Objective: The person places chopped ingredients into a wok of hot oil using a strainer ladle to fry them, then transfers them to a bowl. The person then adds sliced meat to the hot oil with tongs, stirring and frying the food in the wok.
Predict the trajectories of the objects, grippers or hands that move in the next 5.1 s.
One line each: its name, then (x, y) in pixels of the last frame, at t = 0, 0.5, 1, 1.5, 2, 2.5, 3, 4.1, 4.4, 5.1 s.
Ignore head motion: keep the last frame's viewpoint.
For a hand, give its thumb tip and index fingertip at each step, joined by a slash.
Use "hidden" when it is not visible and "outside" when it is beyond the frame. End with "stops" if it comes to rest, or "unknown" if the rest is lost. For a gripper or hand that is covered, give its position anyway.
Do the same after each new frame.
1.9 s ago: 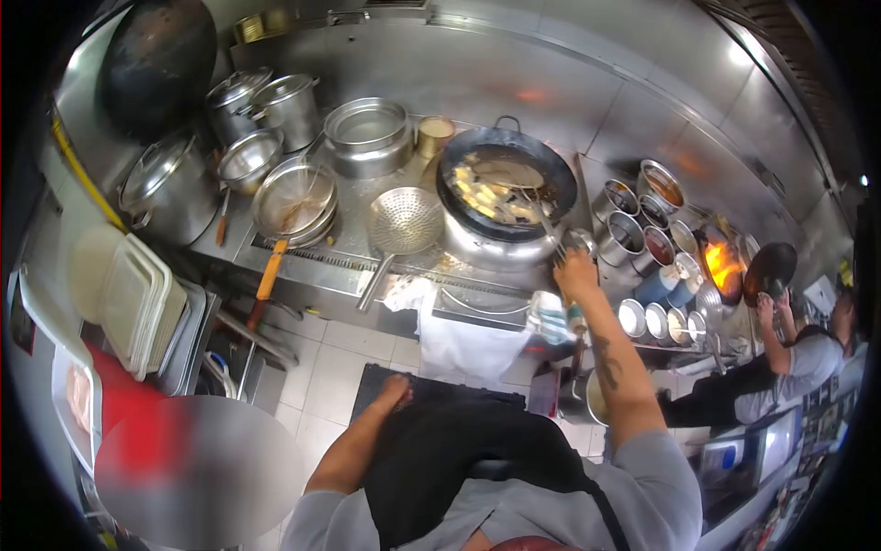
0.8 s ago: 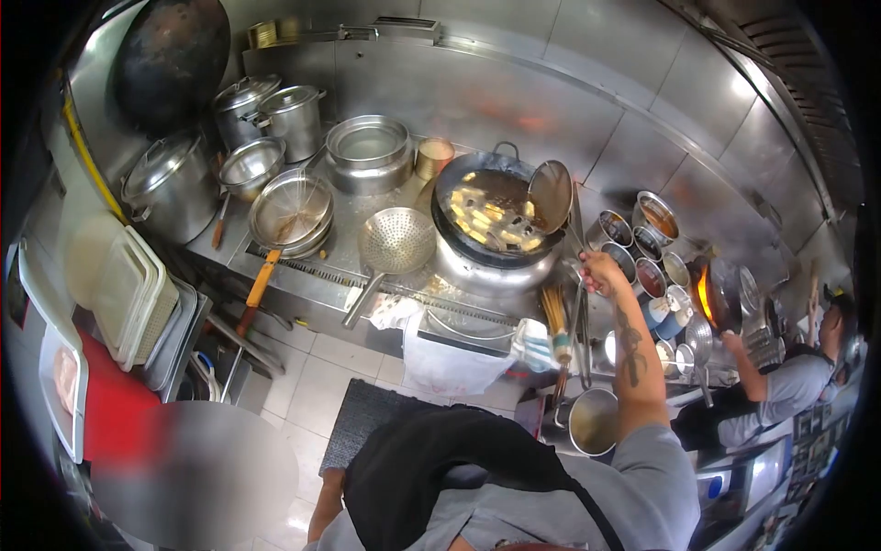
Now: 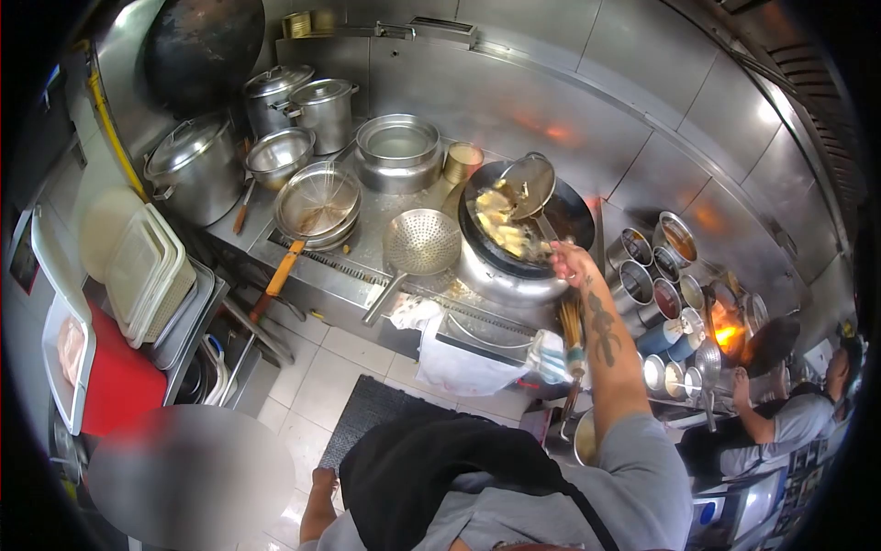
fine mesh skimmer with wire handle: (527, 186) (548, 178) (570, 229) (524, 220) (516, 206) (509, 193) (505, 206) (550, 214) (533, 200) (521, 194)
chopped yellow and dark food pieces: (501, 218) (512, 233) (512, 233) (502, 224) (500, 221) (493, 227) (501, 228) (519, 211) (512, 198) (500, 218)
left hand: (333, 471)/(335, 475) (334, 446)/(337, 453) (333, 449)/(338, 459) (333, 447)/(338, 458) (336, 441)/(339, 452) (336, 443)/(338, 454) (338, 441)/(339, 452) (343, 453)/(343, 461) (339, 462)/(338, 468) (353, 448)/(346, 450)
right hand: (558, 246)/(553, 245) (599, 264)/(593, 258) (610, 289)/(605, 289) (571, 284)/(565, 284) (570, 290)/(562, 291) (563, 293)/(556, 291) (563, 303)/(554, 299) (567, 268)/(562, 267) (553, 252)/(548, 252) (558, 270)/(553, 276)

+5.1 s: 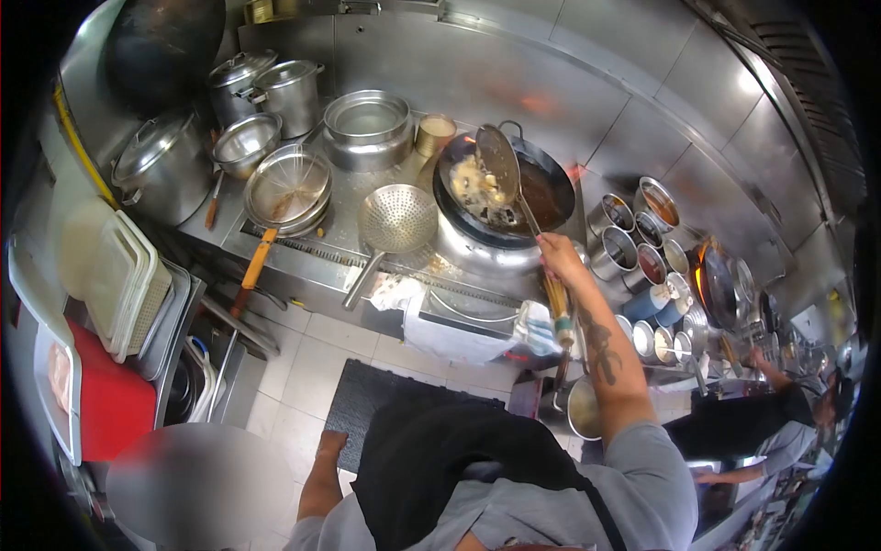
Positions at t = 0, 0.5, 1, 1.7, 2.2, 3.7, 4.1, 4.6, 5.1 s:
fine mesh skimmer with wire handle: (498, 163) (502, 171) (576, 180) (536, 198) (514, 166) (542, 198) (518, 196) (523, 199) (499, 191)
chopped yellow and dark food pieces: (478, 189) (518, 208) (518, 208) (509, 198) (498, 174) (493, 203) (484, 195) (489, 194) (481, 182)
left hand: (347, 437)/(340, 440) (444, 409)/(437, 411) (529, 380)/(525, 356) (521, 376)/(521, 362) (346, 435)/(331, 431) (334, 457)/(325, 459) (340, 467)/(332, 469) (339, 469)/(334, 474) (343, 477)/(336, 482)
right hand: (541, 239)/(536, 246) (563, 260)/(552, 258) (614, 264)/(607, 261) (577, 251)/(570, 251) (548, 226)/(543, 224) (594, 265)/(588, 265) (575, 261)/(568, 260) (574, 258)/(568, 258) (550, 246)/(545, 248)

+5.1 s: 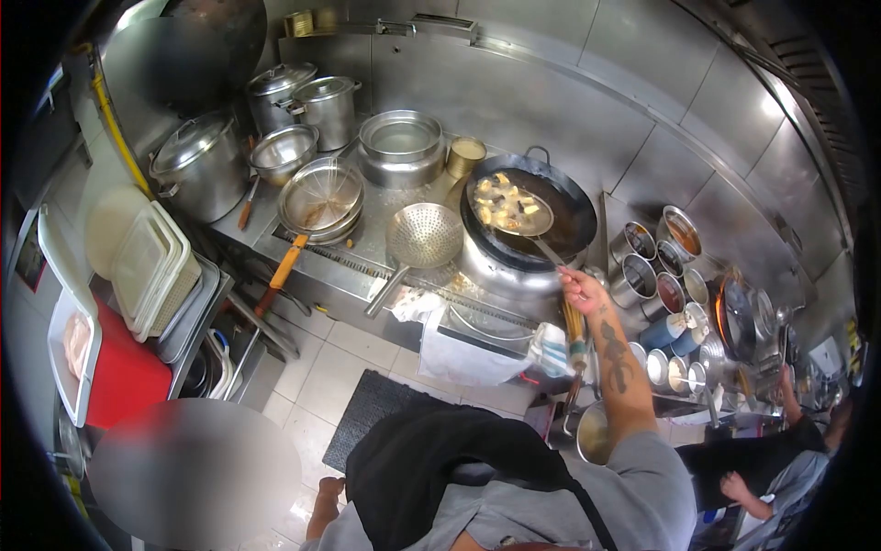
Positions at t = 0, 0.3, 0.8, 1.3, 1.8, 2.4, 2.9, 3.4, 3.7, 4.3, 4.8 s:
fine mesh skimmer with wire handle: (520, 214) (522, 199) (530, 208) (518, 196) (530, 186) (475, 199) (457, 200) (499, 188) (590, 194) (545, 205) (515, 183)
chopped yellow and dark food pieces: (505, 204) (511, 192) (513, 201) (514, 195) (527, 185) (474, 199) (420, 239) stops
left hand: (346, 479)/(339, 484) (343, 479)/(338, 483) (346, 482)/(340, 487) (341, 486)/(337, 488) (331, 487)/(327, 488) (319, 445)/(314, 442) (309, 451)/(303, 450) (323, 412)/(322, 409) (332, 426)/(331, 422) (332, 429)/(330, 426) (297, 410)/(296, 408)
right hand: (566, 269)/(562, 270) (556, 252)/(552, 251) (571, 265)/(566, 265) (558, 257)/(553, 257) (562, 257)/(558, 255) (517, 288)/(510, 283) (474, 305)/(470, 298) (528, 276)/(520, 272) (598, 268)/(593, 267) (574, 265)/(569, 264) (532, 239)/(527, 238)

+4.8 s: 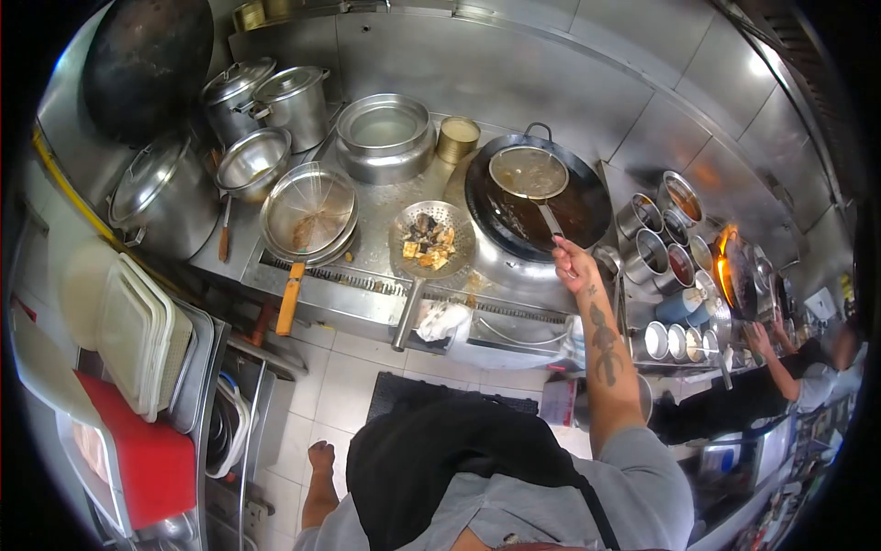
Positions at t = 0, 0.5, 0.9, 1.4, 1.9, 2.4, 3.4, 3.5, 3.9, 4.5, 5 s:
fine mesh skimmer with wire handle: (529, 172) (509, 107) (434, 133) (316, 198) (316, 207) stops
long metal tongs: (620, 328) (620, 328) (620, 328) (620, 328) (620, 328) (629, 322) (534, 298) (522, 294) (512, 294) (557, 259) (641, 335)
left hand: (329, 444)/(327, 442) (309, 437)/(307, 434) (309, 457)/(312, 459) (302, 421)/(307, 420) (317, 331)/(347, 330) (351, 363)/(374, 361) (392, 326)/(398, 329) (393, 323)/(398, 326) (395, 322)/(398, 323) (407, 309)/(416, 314) (419, 299)/(428, 305)
right hand: (563, 241)/(558, 240) (525, 196)/(517, 194) (450, 202)/(451, 200) (345, 289)/(340, 291) (566, 317)/(567, 310) (634, 356)/(634, 356) (569, 313)/(580, 319) (557, 308)/(570, 314) (546, 309)/(556, 313) (602, 315)/(606, 309) (644, 375)/(649, 375)

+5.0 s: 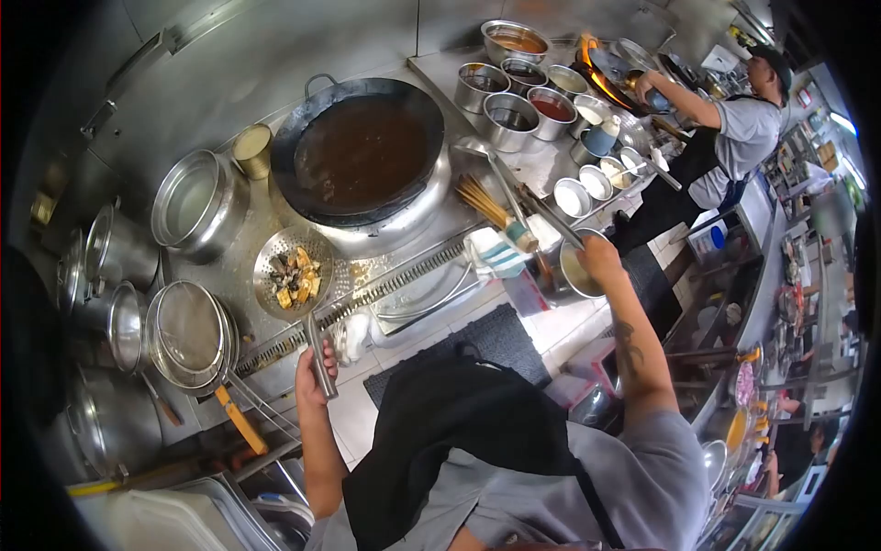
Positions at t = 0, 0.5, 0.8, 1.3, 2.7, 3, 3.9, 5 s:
perforated steel strainer ladle: (293, 274) (281, 274) (291, 272) (550, 310) (735, 475) (739, 471) (384, 258) (294, 277)
chopped yellow and dark food pieces: (295, 278) (287, 281) (302, 281) (577, 339) (696, 477) stops
long metal tongs: (548, 216) (544, 211) (564, 230) hidden hidden hidden hidden (535, 197)
left hand: (313, 347)/(324, 344) (320, 353)/(321, 346) (322, 394)/(320, 386) (519, 440)/(523, 419) (694, 483)/(706, 472) (692, 493)/(694, 487) (412, 420)/(414, 398) (333, 431)/(342, 432)
right hand: (579, 252)/(585, 247) (569, 253)/(576, 235) (588, 344)/(600, 330) (583, 451)/(592, 444) (595, 544)/(602, 541) (604, 539)/(613, 534) (591, 435)/(596, 422) (554, 234)/(556, 232)

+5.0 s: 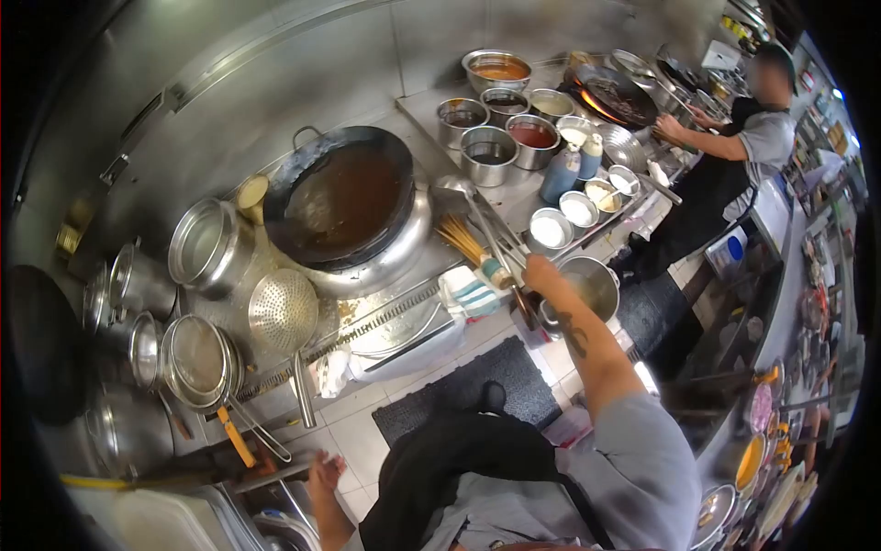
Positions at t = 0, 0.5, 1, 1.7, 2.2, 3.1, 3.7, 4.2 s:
long metal tongs: (502, 231) (592, 292) (686, 485) outside outside outside (639, 524) (404, 416)
small steel bowl of sliced red meat: outside outside outside outside outside outside (583, 471) (330, 346)
left hand: (316, 451)/(326, 453) (359, 442)/(359, 438) (463, 423)/(464, 421) outside outside outside (550, 480)/(544, 481) (323, 378)/(321, 385)
right hand: (529, 268)/(532, 265) (598, 359)/(610, 330) (644, 529)/(656, 520) outside outside outside outside (479, 473)/(475, 447)

